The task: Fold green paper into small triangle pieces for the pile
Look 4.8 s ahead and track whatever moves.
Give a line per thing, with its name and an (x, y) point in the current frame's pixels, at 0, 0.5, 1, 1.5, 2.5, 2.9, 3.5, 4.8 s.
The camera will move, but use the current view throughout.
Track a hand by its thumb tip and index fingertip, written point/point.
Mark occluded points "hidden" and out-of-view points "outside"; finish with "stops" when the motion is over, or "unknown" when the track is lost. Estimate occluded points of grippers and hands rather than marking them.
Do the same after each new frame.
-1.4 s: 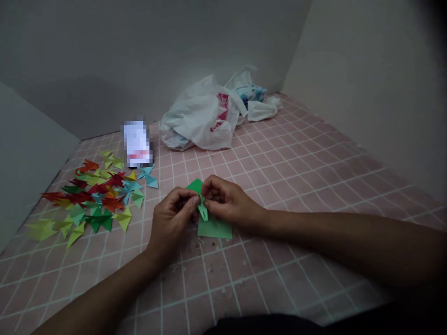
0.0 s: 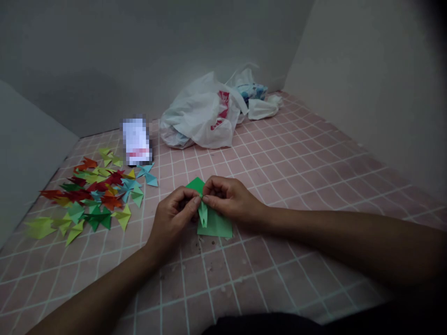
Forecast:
light green folded paper piece: (203, 212) (203, 213) (201, 213) (201, 213) (203, 199) (205, 197) (206, 199) (202, 195)
left hand: (202, 198)/(200, 205) (203, 198)/(200, 207) (200, 198)/(196, 204) (201, 198)/(198, 204) (196, 196)/(194, 191) (206, 204)/(200, 190) (211, 206)/(207, 194) (199, 203)/(198, 199)
right hand: (201, 201)/(206, 201) (204, 202)/(206, 203) (201, 203)/(206, 207) (202, 201)/(206, 206) (203, 187)/(209, 190) (202, 187)/(210, 192) (201, 188)/(208, 192) (206, 190)/(208, 181)

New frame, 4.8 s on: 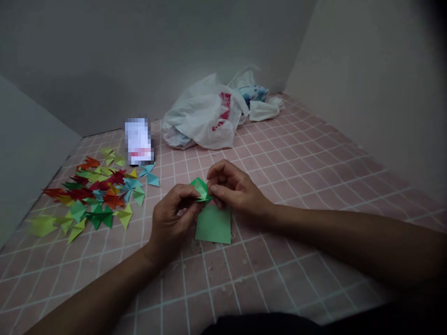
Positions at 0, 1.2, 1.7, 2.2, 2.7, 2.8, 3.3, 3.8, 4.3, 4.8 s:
light green folded paper piece: (203, 195) (200, 195) (196, 205) (201, 189) (201, 190) (199, 191) (199, 193) (201, 197) (202, 200) (202, 201)
left hand: (201, 203)/(200, 199) (198, 204)/(198, 200) (202, 210)/(205, 207) (203, 201)/(200, 194) (203, 202)/(197, 190) (201, 201)/(198, 192) (196, 198)/(197, 196) (194, 201)/(198, 200) (195, 204)/(199, 204) (193, 203)/(199, 204)
right hand: (207, 190)/(209, 181) (210, 189)/(206, 187) (201, 210)/(202, 204) (205, 196)/(204, 191) (207, 196)/(202, 196) (208, 196)/(201, 197) (208, 197)/(206, 200) (211, 197)/(208, 202) (210, 199)/(210, 204) (209, 201)/(208, 203)

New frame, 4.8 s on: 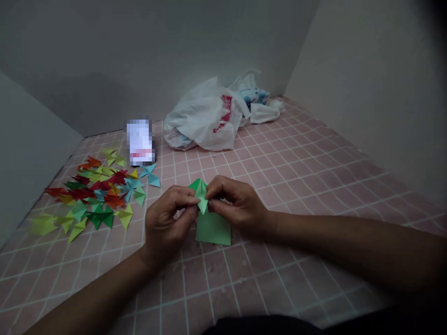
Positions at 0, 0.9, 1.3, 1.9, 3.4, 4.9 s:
light green folded paper piece: (203, 202) (210, 210) (210, 205) (207, 201) (204, 193) (199, 199)
left hand: (194, 204)/(200, 205) (207, 205)/(200, 195) (210, 204)/(207, 206) (211, 204)/(208, 206) (199, 191)/(198, 207) (203, 201)/(204, 201)
right hand: (210, 203)/(209, 204) (203, 197)/(210, 200) (209, 189)/(215, 194) (203, 195)/(210, 196) (209, 182)/(217, 196) (205, 193)/(213, 202)

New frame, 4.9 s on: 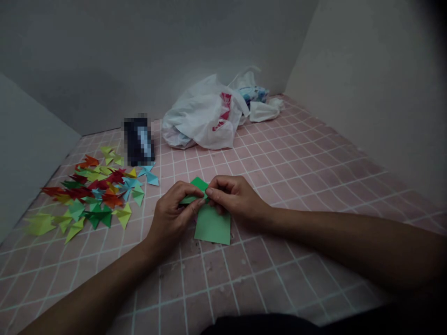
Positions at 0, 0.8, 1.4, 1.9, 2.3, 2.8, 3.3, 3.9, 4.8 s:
left hand: (202, 200)/(203, 199) (203, 199)/(198, 200) (204, 200)/(201, 202) (204, 199)/(199, 201) (204, 198)/(197, 200) (200, 191)/(200, 197) (200, 192)/(200, 199) (198, 190)/(194, 192) (202, 198)/(199, 202)

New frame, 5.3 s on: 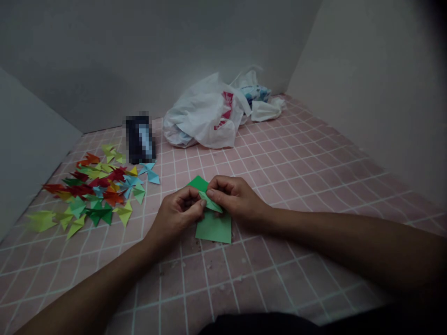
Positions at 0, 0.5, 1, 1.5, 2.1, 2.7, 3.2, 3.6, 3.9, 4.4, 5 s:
light green folded paper piece: (210, 202) (205, 201) (205, 194) (204, 197) (205, 202) (204, 205) (205, 201) (206, 203) (203, 201) (204, 198) (203, 197)
left hand: (209, 203)/(203, 206) (201, 193)/(199, 202) (204, 195)/(195, 194) (205, 199)/(199, 201) (205, 198)/(202, 203) (199, 193)/(196, 211) (198, 193)/(197, 194) (199, 193)/(197, 199) (198, 190)/(193, 201) (202, 196)/(196, 196) (205, 198)/(199, 196)
right hand: (205, 194)/(212, 199) (202, 197)/(209, 204) (206, 192)/(212, 200) (204, 198)/(209, 199) (203, 201)/(212, 206) (204, 202)/(213, 210) (203, 198)/(212, 203) (203, 200)/(211, 206) (203, 199)/(211, 203) (204, 195)/(209, 199) (202, 197)/(207, 199)

